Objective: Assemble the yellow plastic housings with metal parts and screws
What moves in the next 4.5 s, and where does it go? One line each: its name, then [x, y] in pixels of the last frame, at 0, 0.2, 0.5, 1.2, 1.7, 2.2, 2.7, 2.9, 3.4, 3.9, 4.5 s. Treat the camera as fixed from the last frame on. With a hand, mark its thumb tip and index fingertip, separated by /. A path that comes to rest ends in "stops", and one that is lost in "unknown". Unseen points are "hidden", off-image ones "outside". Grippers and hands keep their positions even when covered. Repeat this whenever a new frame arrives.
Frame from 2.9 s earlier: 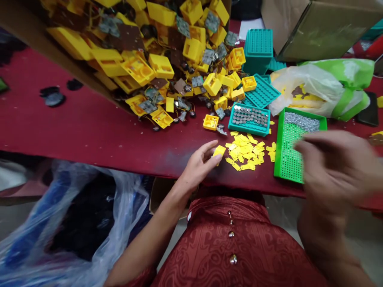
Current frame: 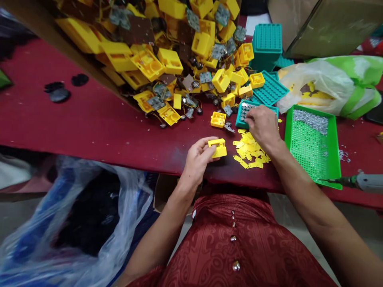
yellow plastic housing: [218, 148] [218, 149] [220, 147] [225, 148] [230, 150] [234, 150] [238, 156] [242, 158] [247, 161] [259, 163] [270, 164]
grey electric screwdriver: [366, 182] [366, 182] [366, 182] [366, 182] [366, 182] [366, 182] [366, 182] [366, 182] [366, 182] outside outside
silver button cell: hidden hidden [241, 125] [227, 149] hidden hidden hidden hidden hidden hidden hidden
left hand: [220, 146]/[216, 139] [220, 147]/[218, 141] [218, 148]/[219, 137] [228, 153]/[224, 140] [230, 155]/[227, 142] [238, 156]/[233, 142] [246, 158]/[238, 146] [251, 160]/[244, 150] [252, 162]/[246, 152] [270, 168]/[259, 157] [282, 169]/[268, 159]
right hand: [247, 120]/[245, 121] [247, 120]/[245, 123] [239, 126]/[239, 129] [230, 150]/[229, 152] [232, 151]/[238, 150] [229, 159]/[240, 146] [243, 160]/[242, 155] [254, 156]/[252, 154] unknown

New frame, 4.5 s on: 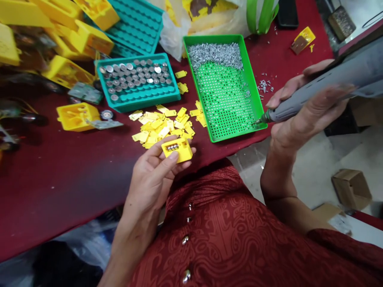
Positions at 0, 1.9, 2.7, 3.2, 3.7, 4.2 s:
yellow plastic housing: [177, 150] [187, 157] [111, 167] [123, 173] [129, 169] [137, 165]
grey electric screwdriver: [332, 86] hidden hidden [168, 174] stops
left hand: [190, 150]/[178, 141] [192, 157]/[188, 143] [114, 168]/[105, 153] [122, 175]/[120, 159] [133, 175]/[124, 154] [142, 171]/[132, 150]

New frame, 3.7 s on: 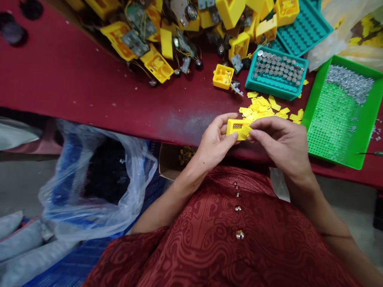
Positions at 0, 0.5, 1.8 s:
left hand: [246, 135]/[237, 117] [243, 136]/[240, 118] [245, 127]/[246, 126]
right hand: [249, 132]/[245, 129] [248, 126]/[246, 128] [241, 125]/[249, 126]

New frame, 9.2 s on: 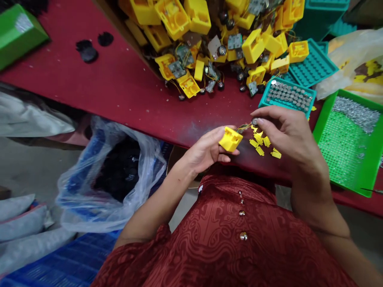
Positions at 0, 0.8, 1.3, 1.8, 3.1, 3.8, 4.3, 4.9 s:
yellow plastic housing: [230, 140] [227, 130] [237, 133] [245, 137] [246, 136] [237, 131] [246, 137] [247, 137]
small grey wired circuit board: hidden [245, 124] [250, 118] [256, 126] [259, 130] [256, 127] [260, 132] [260, 132]
small round metal buzzer: [255, 122] [255, 108] [246, 134] [250, 138] [249, 139] [241, 136] [249, 140] [249, 142]
left hand: [233, 127]/[236, 129] [224, 122]/[233, 127] [239, 126]/[241, 122] [249, 137]/[245, 124] [253, 133]/[250, 124] [252, 133]/[238, 122] [247, 142]/[247, 127] [250, 146]/[248, 129]
right hand: [256, 120]/[246, 117] [255, 110]/[247, 101] [246, 136]/[243, 130] [251, 139]/[249, 138] [259, 147]/[249, 143] [269, 143]/[262, 142] [254, 141]/[251, 140] [253, 140]/[247, 140]

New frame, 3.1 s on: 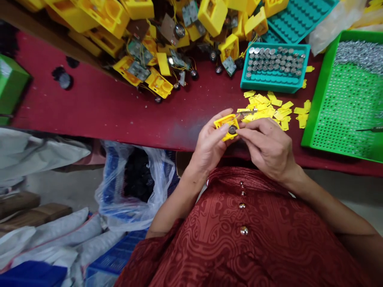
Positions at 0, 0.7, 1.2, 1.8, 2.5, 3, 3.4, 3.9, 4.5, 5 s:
yellow plastic housing: [227, 127] [218, 123] [228, 127] [230, 126] [227, 123] [220, 121] [227, 124] [228, 128] [224, 130] [226, 135]
small grey wired circuit board: [241, 116] [239, 112] [243, 117] [244, 117] [247, 116] [247, 117] [247, 118] [254, 114] [247, 119] [241, 130]
small round metal buzzer: [232, 129] [225, 126] [234, 129] [235, 131] [233, 126] [226, 125] [232, 128] [234, 132] [229, 134] hidden
left hand: [232, 122]/[232, 111] [235, 121]/[220, 112] [230, 133]/[229, 114] [236, 136]/[231, 116] [238, 126]/[228, 111] [235, 124]/[221, 109] [233, 134]/[230, 111] [245, 134]/[234, 115] [238, 133]/[227, 117] [234, 133]/[230, 123]
right hand: [244, 135]/[234, 133] [254, 129]/[246, 130] [239, 129]/[236, 129] [238, 128]/[234, 129] [249, 126]/[248, 114] [262, 122]/[262, 110] [255, 122]/[254, 123] [256, 119]/[252, 118] [253, 123]/[248, 121] [249, 133]/[247, 134]

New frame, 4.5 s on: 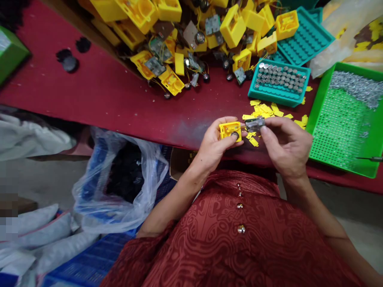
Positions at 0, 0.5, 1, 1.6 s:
yellow plastic housing: [230, 132] [232, 137] [230, 139] [236, 140]
small grey wired circuit board: [254, 124] [248, 133] [230, 154] [238, 150]
left hand: [244, 135]/[234, 121] [240, 135]/[236, 126] [241, 146]/[236, 134] [240, 145]/[243, 133]
right hand: [259, 128]/[255, 126] [254, 136]/[254, 137] [239, 159]/[232, 160] [247, 150]/[240, 154]

